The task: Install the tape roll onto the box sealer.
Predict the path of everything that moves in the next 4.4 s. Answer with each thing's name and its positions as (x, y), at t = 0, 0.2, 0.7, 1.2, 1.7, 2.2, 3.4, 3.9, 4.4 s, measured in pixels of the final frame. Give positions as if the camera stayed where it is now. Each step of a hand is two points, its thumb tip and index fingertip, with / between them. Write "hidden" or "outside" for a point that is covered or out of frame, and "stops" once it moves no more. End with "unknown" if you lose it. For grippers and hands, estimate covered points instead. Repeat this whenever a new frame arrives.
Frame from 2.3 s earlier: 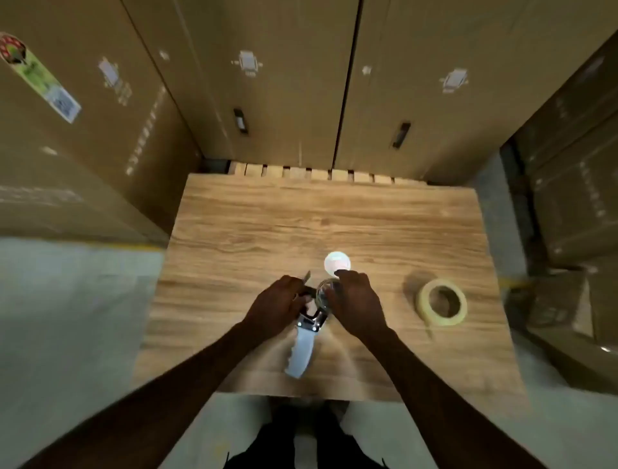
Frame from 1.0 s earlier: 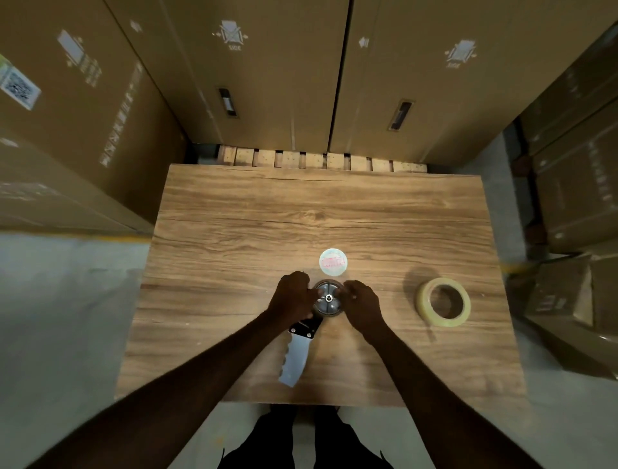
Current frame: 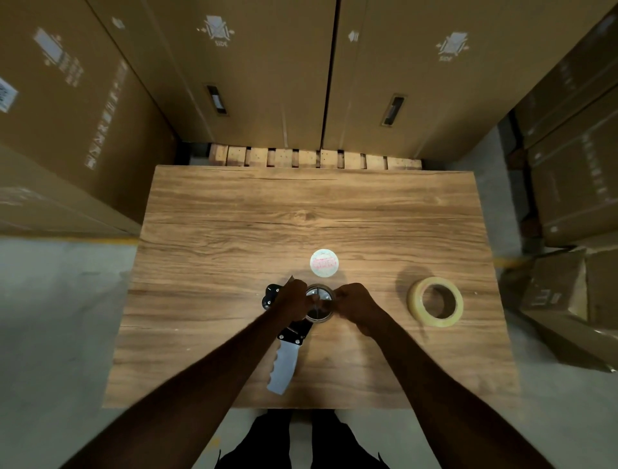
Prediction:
empty cardboard tape core: (319, 303) (319, 303) (319, 305) (348, 270) (387, 242) stops
yellowish clear tape roll: (436, 302) (436, 302) (436, 302) (436, 302) (436, 302) (436, 302) (438, 307) (436, 309) (409, 316)
left hand: (320, 296)/(306, 301) (319, 297)/(304, 302) (312, 294)/(299, 287) (321, 277)/(301, 277) (282, 339)/(283, 319) (284, 339)/(283, 322) (288, 350)/(269, 334) (325, 331)/(305, 333) (393, 346)/(370, 313)
right hand: (319, 309)/(330, 310) (314, 305)/(331, 312) (319, 310)/(335, 311) (347, 267)/(365, 268) (385, 230)/(401, 251) (309, 331)/(318, 287) (411, 315)/(460, 285) (412, 331)/(449, 292) (397, 306)/(396, 294)

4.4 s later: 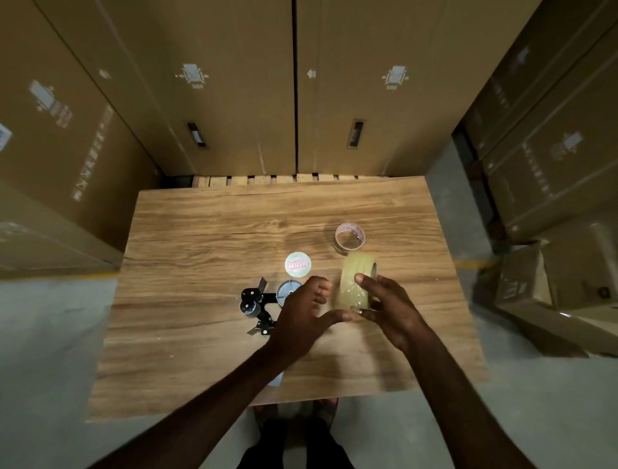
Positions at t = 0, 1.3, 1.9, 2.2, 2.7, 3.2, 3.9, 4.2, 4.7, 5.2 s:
yellowish clear tape roll: (357, 281) (259, 285) (259, 285) (261, 286) (267, 291) (269, 289) (267, 286) (275, 287) (272, 288) (268, 294)
left hand: (350, 314)/(331, 291) (268, 302)/(277, 311) (268, 318)/(265, 305) (262, 309)/(268, 310) (266, 314)/(272, 299) (268, 308)/(273, 305) (270, 310)/(270, 313) (268, 307)/(270, 296) (267, 310)/(267, 313) (266, 315)/(266, 318)
right hand: (353, 281)/(358, 279) (297, 281)/(295, 272) (296, 279)/(299, 271) (299, 278)/(300, 271) (302, 282)/(300, 277) (304, 281)/(300, 279) (301, 281)/(293, 276) (304, 283)/(302, 290) (303, 279)/(298, 284) (279, 322)/(303, 279)

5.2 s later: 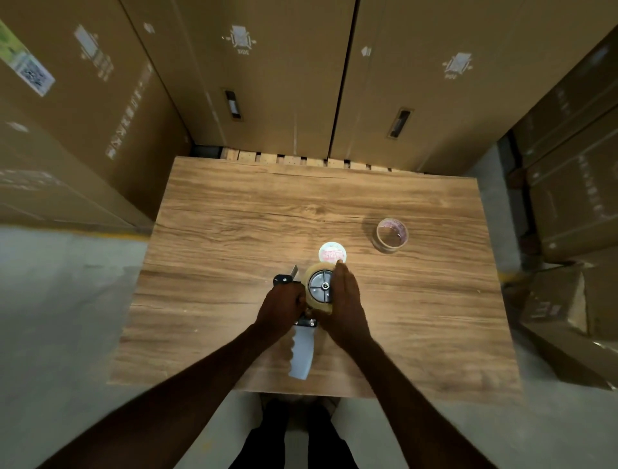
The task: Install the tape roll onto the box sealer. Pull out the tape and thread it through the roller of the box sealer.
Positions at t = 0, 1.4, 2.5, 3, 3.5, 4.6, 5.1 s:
handheld tape dispenser with grey handle: (306, 319) (320, 304) (350, 291) (360, 284) (362, 289) (380, 290) (402, 284)
yellowish clear tape roll: (323, 287) (338, 273) (359, 263) (373, 261) (373, 263) (402, 266) (449, 247)
left hand: (298, 303)/(298, 307) (310, 289)/(311, 290) (306, 278)/(307, 280) (304, 246)/(304, 252) (320, 250)/(320, 245) (331, 236)/(342, 239) (327, 228)/(321, 222)
right hand: (310, 312)/(340, 271) (316, 323)/(353, 284) (330, 310)/(367, 268) (347, 296)/(376, 267) (347, 302)/(371, 274) (373, 296)/(367, 310) (376, 289)/(401, 285)

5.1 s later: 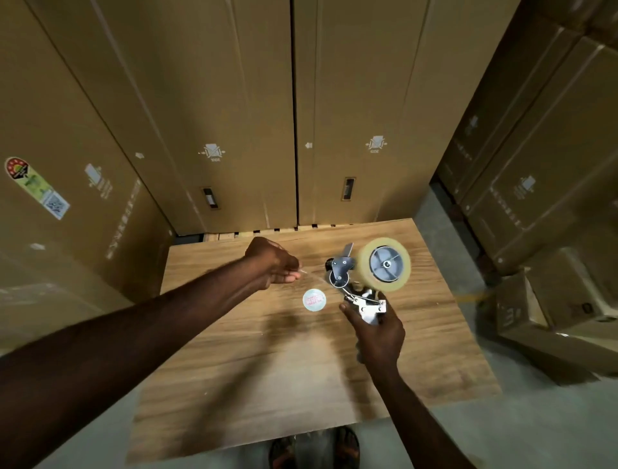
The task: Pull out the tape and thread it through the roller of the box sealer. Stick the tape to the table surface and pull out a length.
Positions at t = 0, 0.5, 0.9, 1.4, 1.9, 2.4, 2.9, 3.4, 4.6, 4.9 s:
handheld tape dispenser with grey handle: (360, 297) (367, 290) (354, 311) (327, 323) (321, 344) (359, 388) (359, 387) (360, 390) outside (412, 468)
yellowish clear tape roll: (383, 264) (394, 251) (377, 284) (327, 295) (313, 316) (351, 355) (348, 356) (352, 356) (411, 435) (403, 434)
left hand: (300, 269)/(295, 266) (301, 265)/(303, 263) (308, 255)/(309, 258) (292, 276)/(296, 276) (286, 318)/(293, 316) (331, 353)/(321, 357) (327, 356)/(321, 342) (315, 348)/(316, 345) (334, 353)/(320, 348) (334, 352)/(319, 348)
right hand: (344, 306)/(361, 300) (357, 304)/(391, 277) (347, 321)/(355, 297) (329, 333)/(348, 306) (325, 357)/(326, 328) (365, 405)/(364, 372) (364, 402)/(366, 364) (366, 407)/(368, 371) outside/(421, 449) outside/(417, 443)

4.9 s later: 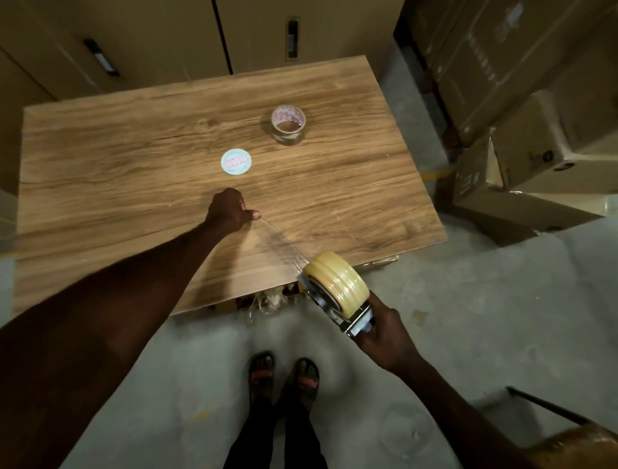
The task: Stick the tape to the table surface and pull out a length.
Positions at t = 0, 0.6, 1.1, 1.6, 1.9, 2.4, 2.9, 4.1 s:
handheld tape dispenser with grey handle: (341, 313) (339, 314) (340, 315) (348, 324) (361, 335) (360, 309) (214, 252) (176, 238)
yellowish clear tape roll: (334, 284) (333, 284) (334, 285) (346, 292) (374, 299) (375, 264) (223, 202) (185, 201)
left hand: (260, 216)/(242, 213) (260, 214)/(245, 213) (259, 215)/(245, 212) (259, 214)/(244, 212) (259, 215)/(245, 213) (242, 231)/(244, 240) (193, 234)/(189, 235) (156, 216)/(149, 230)
right hand: (351, 328)/(348, 290) (349, 329)/(349, 296) (351, 332)/(349, 294) (352, 343)/(354, 311) (362, 358)/(367, 337) (360, 335)/(365, 311) (218, 284)/(207, 254) (168, 260)/(182, 249)

